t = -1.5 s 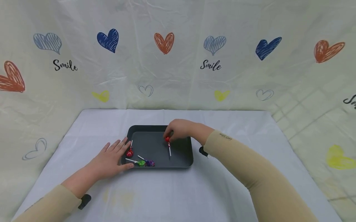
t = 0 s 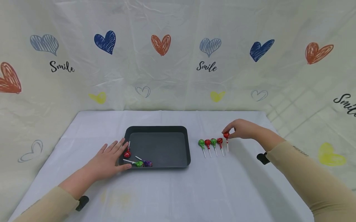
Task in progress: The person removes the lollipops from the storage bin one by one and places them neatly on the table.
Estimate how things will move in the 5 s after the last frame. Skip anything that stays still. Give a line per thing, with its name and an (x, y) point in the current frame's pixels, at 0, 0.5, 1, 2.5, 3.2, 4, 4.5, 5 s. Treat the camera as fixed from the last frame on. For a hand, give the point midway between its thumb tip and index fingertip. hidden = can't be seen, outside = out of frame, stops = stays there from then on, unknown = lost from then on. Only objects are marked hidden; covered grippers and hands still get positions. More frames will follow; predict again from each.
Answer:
purple lollipop: (146, 163) (146, 163) (146, 163) (146, 163) (146, 163) (146, 163) (147, 161) (157, 153)
right hand: (230, 137) (231, 140) (228, 140) (192, 136) (165, 145) (152, 165) (154, 165) (163, 155)

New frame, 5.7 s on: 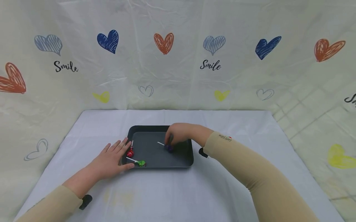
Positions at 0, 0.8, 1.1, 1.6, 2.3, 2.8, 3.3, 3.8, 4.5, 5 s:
purple lollipop: (168, 147) (168, 147) (167, 149) (168, 151) (169, 150) (167, 150) (166, 150) (167, 148) (177, 138) (204, 134)
right hand: (173, 146) (174, 149) (173, 151) (173, 151) (172, 150) (170, 148) (170, 150) (170, 149) (180, 138) (208, 134)

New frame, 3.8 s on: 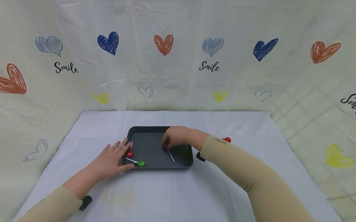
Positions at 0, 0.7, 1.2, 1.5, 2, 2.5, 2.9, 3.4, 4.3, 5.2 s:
purple lollipop: (167, 149) (177, 138) (204, 135) (223, 138) (237, 140) (234, 141) stops
right hand: (170, 149) (180, 138) (207, 135) (228, 137) (240, 139) (237, 141) (238, 136) (225, 133) (183, 138) (151, 156)

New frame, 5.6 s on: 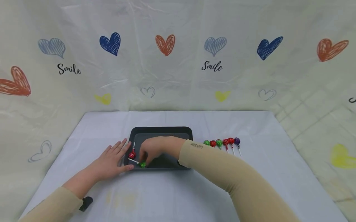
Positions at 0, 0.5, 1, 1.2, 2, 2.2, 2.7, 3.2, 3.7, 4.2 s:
green lollipop: (142, 164) (144, 164) (157, 154) (162, 151) (168, 148) (167, 148) (167, 149) (169, 150) (170, 147) (179, 138)
right hand: (148, 166) (149, 167) (162, 156) (167, 153) (172, 145) (172, 147) (173, 149) (172, 151) (173, 148) (182, 138)

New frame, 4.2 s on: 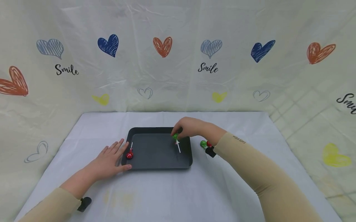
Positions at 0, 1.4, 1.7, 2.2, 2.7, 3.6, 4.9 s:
green lollipop: (176, 138) (241, 140) stops
right hand: (179, 138) (244, 140) (243, 140) (242, 138) (237, 134) (189, 132) (137, 155)

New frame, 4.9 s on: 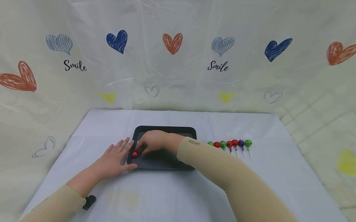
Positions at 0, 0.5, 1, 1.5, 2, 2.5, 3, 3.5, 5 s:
red lollipop: (135, 154) (135, 154) (141, 155) (154, 155) (167, 153) (170, 154) (170, 154) (171, 156) (174, 155)
right hand: (143, 154) (140, 156) (146, 156) (158, 156) (171, 155) (173, 151) (174, 154) (174, 157) (177, 156)

